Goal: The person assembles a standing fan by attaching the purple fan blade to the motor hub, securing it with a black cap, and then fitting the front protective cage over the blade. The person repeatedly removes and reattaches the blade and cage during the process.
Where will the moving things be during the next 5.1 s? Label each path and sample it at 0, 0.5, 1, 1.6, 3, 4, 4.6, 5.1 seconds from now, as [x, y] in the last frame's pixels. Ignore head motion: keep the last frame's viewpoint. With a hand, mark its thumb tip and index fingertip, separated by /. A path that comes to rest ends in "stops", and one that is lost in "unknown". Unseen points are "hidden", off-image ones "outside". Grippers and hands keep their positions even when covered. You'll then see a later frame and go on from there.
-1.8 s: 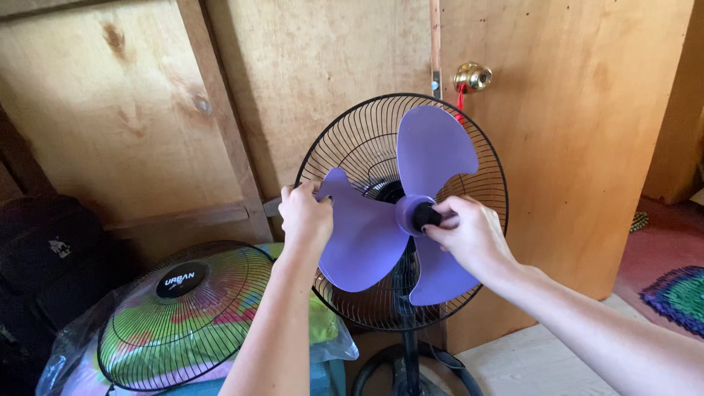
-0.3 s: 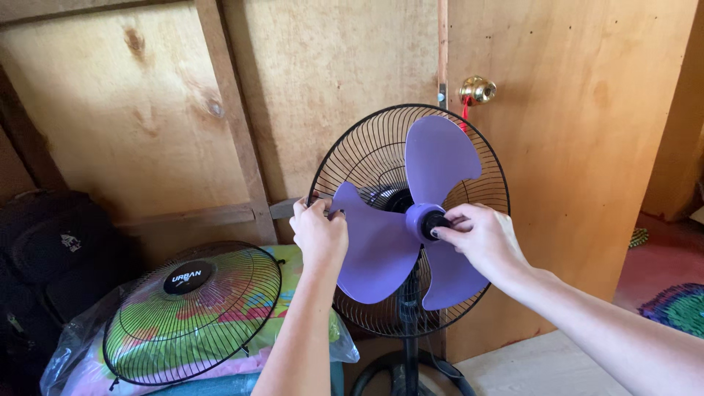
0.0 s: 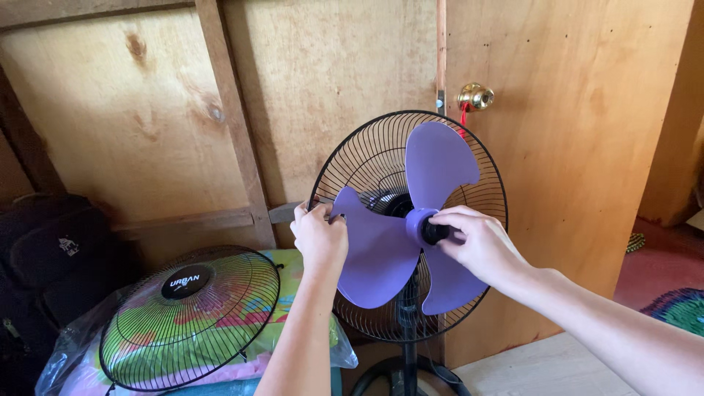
right hand: [439, 244]/[430, 220] [439, 239]/[433, 217] [441, 240]/[444, 221] [441, 240]/[439, 221] [436, 242]/[434, 220] [432, 246]/[436, 222] [430, 240]/[445, 226] [430, 242]/[443, 230]

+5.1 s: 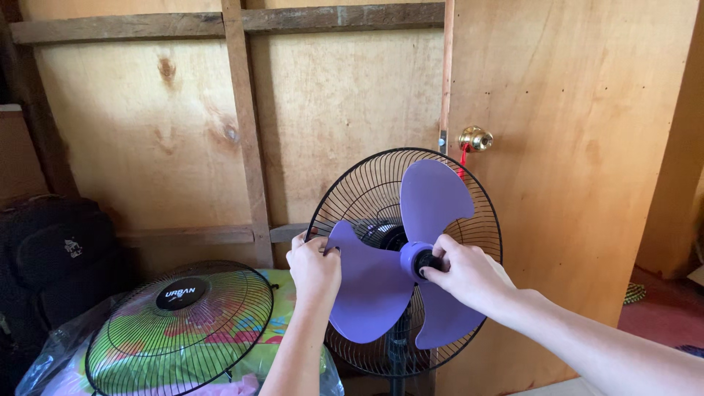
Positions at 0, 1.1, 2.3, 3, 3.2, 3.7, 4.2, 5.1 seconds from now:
black wire front fan cage: [181, 322] [181, 322] [167, 302] [138, 89] [283, 87] [432, 225] [427, 263] [416, 262]
left hand: [334, 251]/[330, 244] [221, 238]/[224, 243] [119, 330]/[141, 346] [8, 229]/[83, 228] [157, 223]/[212, 234] [276, 207]/[296, 212] [296, 253]/[307, 253] [300, 261]/[308, 263]
right hand: [426, 273]/[440, 263] [399, 241]/[414, 239] [324, 229]/[326, 238] [379, 123]/[364, 132] [461, 115]/[445, 123] [562, 196]/[557, 201] [540, 232]/[530, 228] [519, 232]/[509, 230]

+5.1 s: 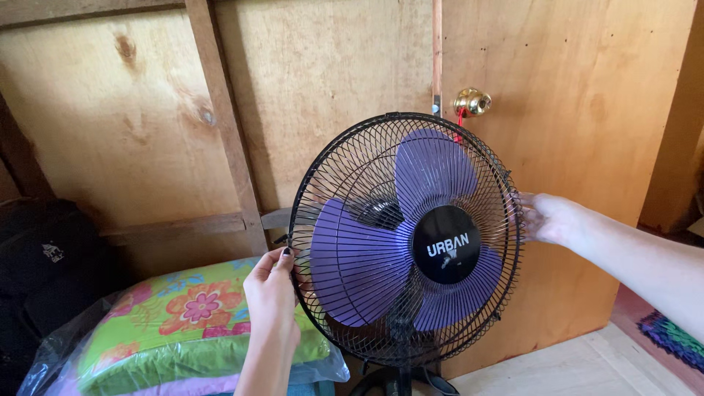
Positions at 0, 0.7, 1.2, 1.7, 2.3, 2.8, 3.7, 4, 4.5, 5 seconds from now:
left hand: [288, 250]/[297, 251] [287, 260]/[282, 256] [285, 253]/[282, 255] [285, 249]/[282, 239] [289, 249]/[291, 241] [286, 247]/[290, 240] [290, 244]/[279, 239] [332, 272]/[291, 254] [320, 248]/[285, 245] [299, 152]/[373, 180]
right hand: [520, 198]/[509, 197] [516, 199]/[507, 199] [512, 180]/[501, 181] [503, 178]/[495, 184] [503, 180]/[497, 185] [503, 182]/[494, 179] [498, 180]/[481, 171] [504, 187]/[485, 174] [506, 182]/[504, 154] [479, 111]/[439, 183]

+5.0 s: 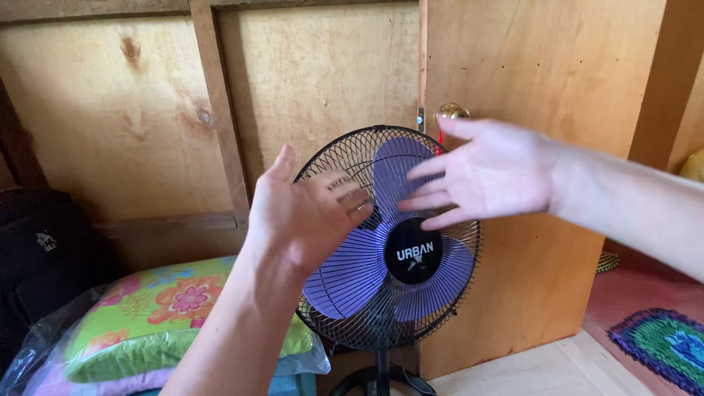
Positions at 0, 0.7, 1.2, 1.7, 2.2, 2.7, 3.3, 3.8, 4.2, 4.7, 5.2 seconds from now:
black wire front fan cage: [389, 240] [389, 240] [389, 240] [382, 226] [381, 224] [387, 225] [384, 230] [382, 227] [387, 232] [392, 234] [366, 193]
left hand: [288, 146]/[352, 175] [233, 158]/[284, 182] [324, 201]/[250, 184] [329, 221]/[281, 190] [330, 218]/[285, 190] [331, 215]/[282, 188] [275, 222]/[276, 244] [291, 223]/[279, 247] [296, 236]/[279, 247] [289, 220]/[284, 230] [235, 161]/[240, 170]
right hand: [439, 120]/[409, 181] [483, 148]/[469, 183] [501, 160]/[500, 165] [478, 169]/[475, 188] [467, 172]/[465, 184] [473, 177]/[469, 187] [477, 186]/[475, 203] [476, 187]/[477, 204] [487, 192]/[476, 200] [490, 187]/[485, 196] [484, 144]/[482, 157]

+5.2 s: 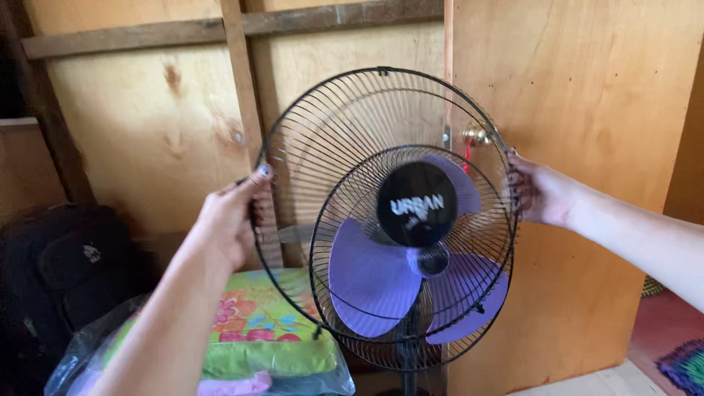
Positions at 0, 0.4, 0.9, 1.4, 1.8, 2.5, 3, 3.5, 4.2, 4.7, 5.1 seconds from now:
black wire front fan cage: [393, 207] [340, 180] [191, 168] [138, 263] [192, 276] [200, 306] [200, 319] stops
left hand: [266, 175]/[271, 184] [163, 146]/[175, 153] [17, 160]/[21, 189] [27, 249]/[6, 274] [129, 266]/[104, 280] [218, 295]/[200, 281] [260, 224]/[240, 218] [338, 224]/[320, 216] [336, 269]/[331, 244] [336, 264]/[333, 246] [339, 266]/[336, 246]
right hand: [515, 157]/[513, 170] [471, 117]/[473, 124] [345, 118]/[338, 121] [246, 218]/[242, 231] [258, 250]/[267, 255] [238, 290]/[248, 288] [244, 211]/[247, 212] [435, 229]/[436, 239] [422, 255]/[438, 251] [422, 247]/[439, 248] [436, 238]/[429, 249]

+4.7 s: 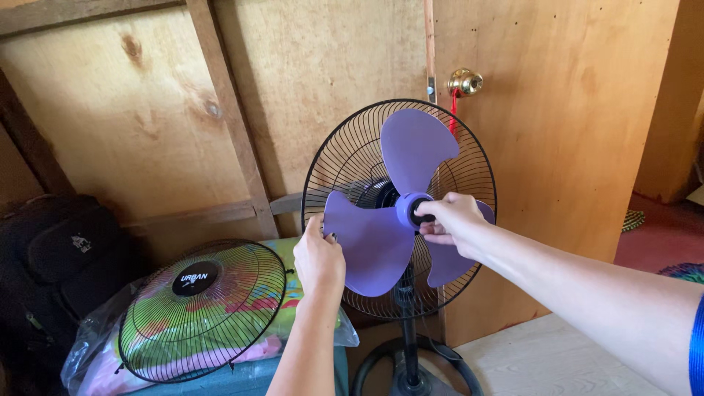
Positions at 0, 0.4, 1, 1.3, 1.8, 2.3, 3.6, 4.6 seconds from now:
black round blade cap: [422, 210] [425, 210] [418, 211] [419, 210] [422, 215] [422, 212] [425, 211] [378, 175]
left hand: [330, 238]/[325, 219] [333, 240]/[328, 219] [328, 243]/[322, 225] [329, 242]/[323, 223] [329, 243]/[320, 222] [330, 242]/[322, 221] [329, 240]/[322, 221] [360, 178]/[367, 171]
right hand: [419, 212]/[436, 211] [431, 199]/[425, 211] [425, 190]/[426, 224] [415, 207]/[434, 212] [423, 208]/[427, 230] [412, 220]/[439, 209] [434, 207]/[422, 221] [402, 165]/[383, 170]

